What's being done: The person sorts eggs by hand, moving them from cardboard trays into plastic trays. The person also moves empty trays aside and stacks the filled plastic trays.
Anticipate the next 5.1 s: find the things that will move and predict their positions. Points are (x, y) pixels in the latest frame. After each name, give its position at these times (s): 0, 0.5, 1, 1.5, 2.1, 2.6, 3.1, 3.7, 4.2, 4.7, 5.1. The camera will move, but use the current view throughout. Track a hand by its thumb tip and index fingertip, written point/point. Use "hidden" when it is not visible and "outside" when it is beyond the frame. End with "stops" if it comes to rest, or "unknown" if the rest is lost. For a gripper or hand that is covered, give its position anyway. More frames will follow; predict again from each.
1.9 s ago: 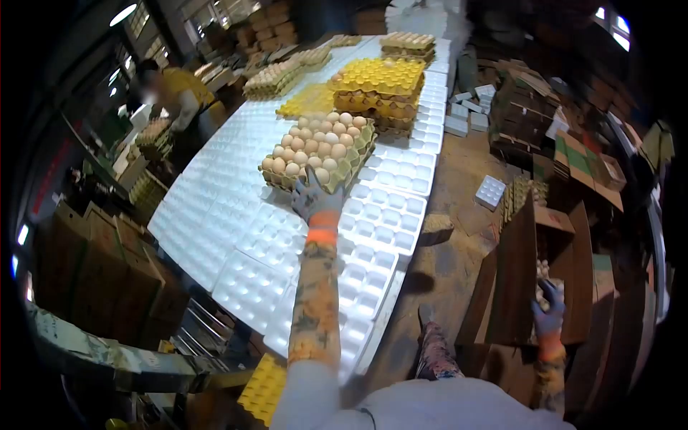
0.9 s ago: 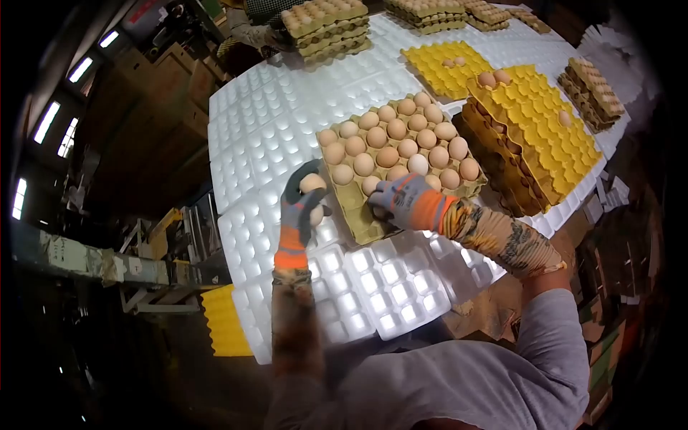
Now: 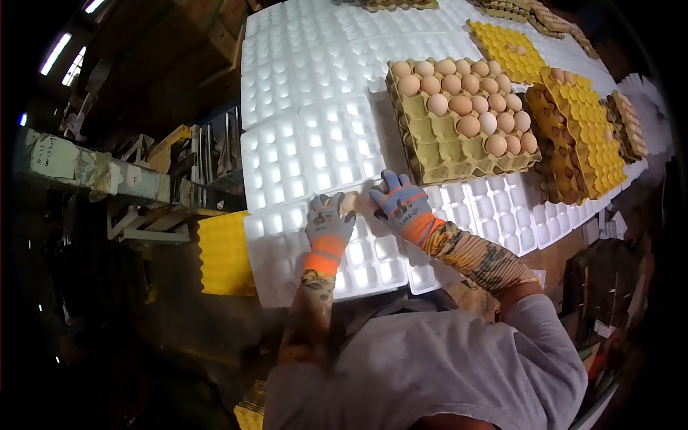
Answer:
handful of brown eggs: (346, 203) (348, 189) hidden hidden hidden hidden hidden hidden hidden hidden hidden
handful of brown eggs: hidden hidden (405, 76) (405, 72) (404, 67) (312, 157) (301, 124) hidden hidden hidden hidden
handful of brown eggs: hidden hidden hidden hidden hidden hidden hidden (429, 74) (444, 70) (359, 111) (275, 164)
left hand: (353, 212)/(338, 191) (311, 162)/(307, 150) (416, 101)/(408, 66) (438, 93)/(433, 73) (407, 81)/(399, 59) (316, 162)/(307, 149) (301, 108)/(306, 103) (431, 87)/(434, 63) (443, 78)/(441, 61) (463, 76)/(454, 56) (293, 163)/(272, 153)
right hand: (381, 213)/(377, 196) (354, 147)/(349, 125) (448, 105)/(444, 82) (472, 136)/(473, 122) (468, 110)/(467, 96) (354, 157)/(352, 145) (347, 121)/(343, 106) (457, 94)/(452, 80) (479, 79)/(478, 71) (486, 108)/(482, 92) (480, 104)/(476, 87)

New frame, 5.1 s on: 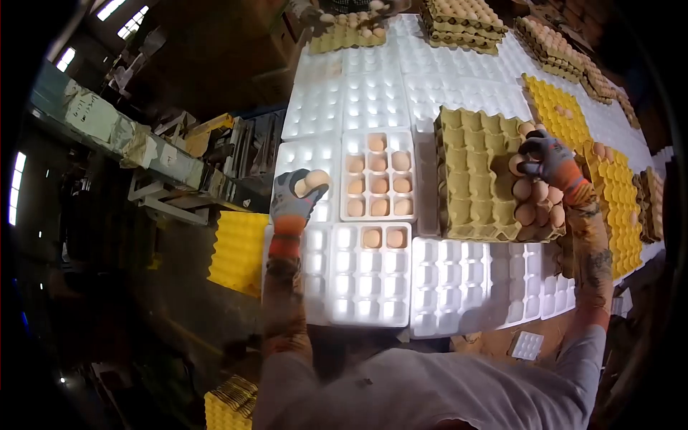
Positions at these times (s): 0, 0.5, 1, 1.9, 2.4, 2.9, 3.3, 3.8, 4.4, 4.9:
white egg: (522, 189) (522, 189) (522, 189) (533, 189) (517, 213) hidden hidden hidden hidden hidden
handful of brown eggs: (311, 183) (308, 184) (304, 171) hidden hidden hidden hidden hidden hidden hidden
handful of brown eggs: hidden hidden hidden (579, 225) (590, 222) (554, 181) (400, 235) hidden hidden hidden
left hand: (328, 187)/(310, 172) (313, 181)/(307, 174) (291, 135)/(289, 125) (530, 188)/(534, 169) (539, 207)/(538, 184) (530, 230)/(526, 197) (322, 251)/(306, 236) (285, 206)/(284, 192) (293, 208)/(289, 194) (489, 167)/(496, 140)
right hand: (520, 170)/(520, 151) (323, 164)/(330, 151) (339, 140)/(333, 129) (583, 200)/(578, 197) (598, 211)/(591, 191) (554, 188)/(563, 179) (405, 248)/(415, 217) (315, 209)/(311, 196) (396, 173)/(399, 167) (538, 188)/(552, 185)

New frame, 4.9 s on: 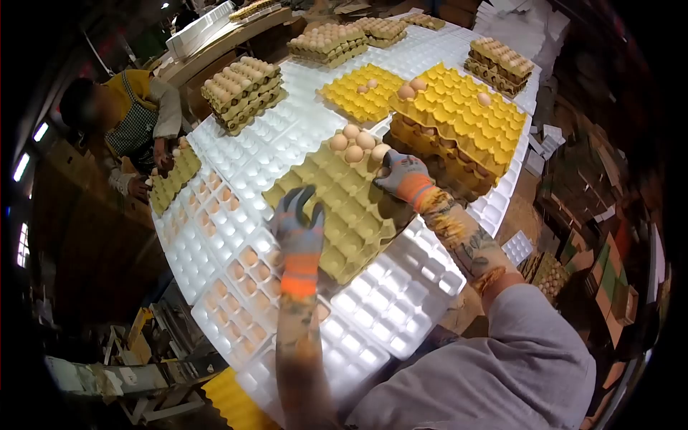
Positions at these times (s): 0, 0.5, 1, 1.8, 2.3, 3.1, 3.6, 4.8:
olive cardboard egg tray: (339, 202) (339, 202) (339, 202) (339, 202) (339, 202) (339, 202) (347, 197) (481, 94)
handful of brown eggs: hidden (306, 152) (316, 127) (218, 347) (189, 336) hidden hidden hidden
handful of brown eggs: (381, 154) (381, 141) (351, 129) (302, 324) (207, 329) (185, 286) hidden hidden
left hand: (320, 211)/(306, 189) (305, 132)/(307, 132) (328, 129)/(318, 113) (229, 337)/(210, 337) (194, 329)/(184, 328) (195, 288)/(187, 280) (216, 269)/(196, 258) (388, 232)/(376, 223)
right hand: (378, 178)/(389, 162) (378, 150)/(376, 132) (363, 139)/(362, 133) (308, 334)/(289, 313) (210, 329)/(202, 317) (200, 279)/(188, 272) (352, 274)/(320, 250) (418, 211)/(406, 194)

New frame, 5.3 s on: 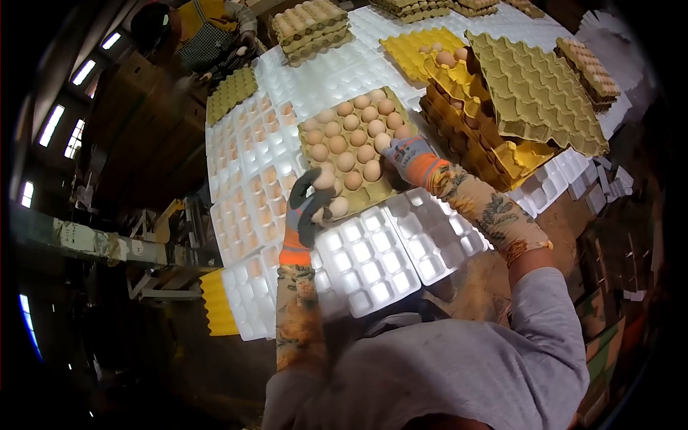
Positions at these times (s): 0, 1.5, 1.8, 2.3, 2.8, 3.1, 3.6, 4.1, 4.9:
handful of brown eggs: (321, 188) (226, 167) (225, 173) hidden hidden hidden hidden hidden hidden
handful of brown eggs: (384, 143) (244, 161) (246, 158) (246, 158) hidden hidden hidden hidden hidden
left hand: (326, 194)/(321, 175) (230, 167)/(223, 159) (212, 168)/(213, 164) (226, 176)/(221, 169) (240, 154)/(235, 147) (338, 202)/(334, 178) (329, 168)/(324, 157) (322, 164)/(314, 143) (265, 154)/(257, 144)
right hand: (394, 164)/(392, 154) (241, 163)/(240, 153) (245, 137)/(243, 133) (260, 143)/(253, 137) (356, 146)/(350, 134) (354, 139)/(353, 130) (360, 154)/(359, 146) (361, 182)/(356, 167) (292, 126)/(290, 122)

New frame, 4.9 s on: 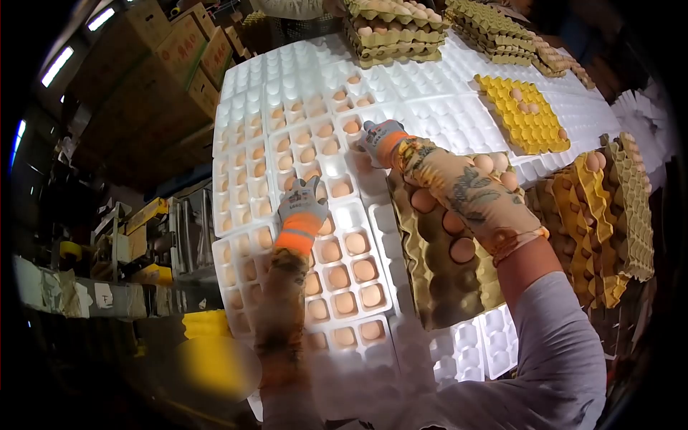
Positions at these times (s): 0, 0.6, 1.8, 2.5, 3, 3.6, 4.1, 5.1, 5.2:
handful of brown eggs: hidden hidden (414, 165) (407, 198) (431, 200) (442, 175) (315, 383) hidden hidden
handful of brown eggs: hidden hidden hidden (479, 188) (468, 252) (514, 251) (472, 234) (366, 410) (385, 410)
left hand: (319, 190)/(306, 168) (351, 162)/(345, 143) (409, 163)/(404, 142) (411, 190)/(411, 169) (439, 204)/(440, 184) (447, 190)/(436, 167) (323, 386)/(311, 371) (326, 357)/(327, 349) (331, 361)/(332, 353)
right hand: (372, 160)/(366, 151) (370, 116)/(362, 112) (523, 128)/(531, 129) (482, 196)/(478, 176) (466, 263)/(467, 242) (508, 250)/(497, 233) (464, 258)/(465, 223) (390, 408)/(376, 406) (411, 400)/(404, 395)

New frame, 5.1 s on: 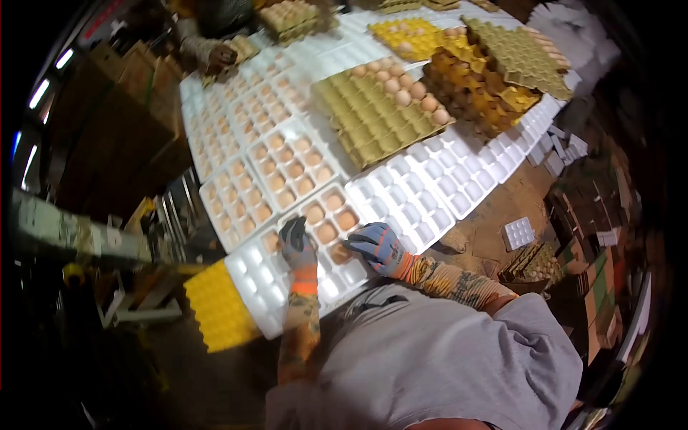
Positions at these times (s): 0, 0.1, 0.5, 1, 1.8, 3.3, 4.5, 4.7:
handful of brown eggs: (344, 252) (360, 244) hidden hidden hidden hidden hidden hidden
handful of brown eggs: hidden hidden hidden (363, 94) (379, 66) hidden hidden hidden
handful of brown eggs: hidden hidden (441, 111) (433, 98) (438, 91) hidden hidden hidden
handful of brown eggs: hidden hidden hidden hidden hidden hidden (375, 66) (364, 56)
handful of brown eggs: hidden hidden hidden hidden hidden hidden (414, 57) (394, 51)
left hand: (302, 230)/(300, 219) (305, 226)/(303, 216) (401, 117)/(392, 95) (365, 76)/(360, 77) (382, 76)/(367, 67) (312, 291)/(294, 277) (377, 65)/(368, 59) (371, 61)/(357, 54)
right hand: (367, 250)/(350, 241) (379, 230)/(366, 217) (439, 109)/(444, 104) (436, 102)/(436, 98) (435, 99)/(435, 86) (369, 242)/(356, 225) (414, 49)/(405, 45) (396, 53)/(388, 48)

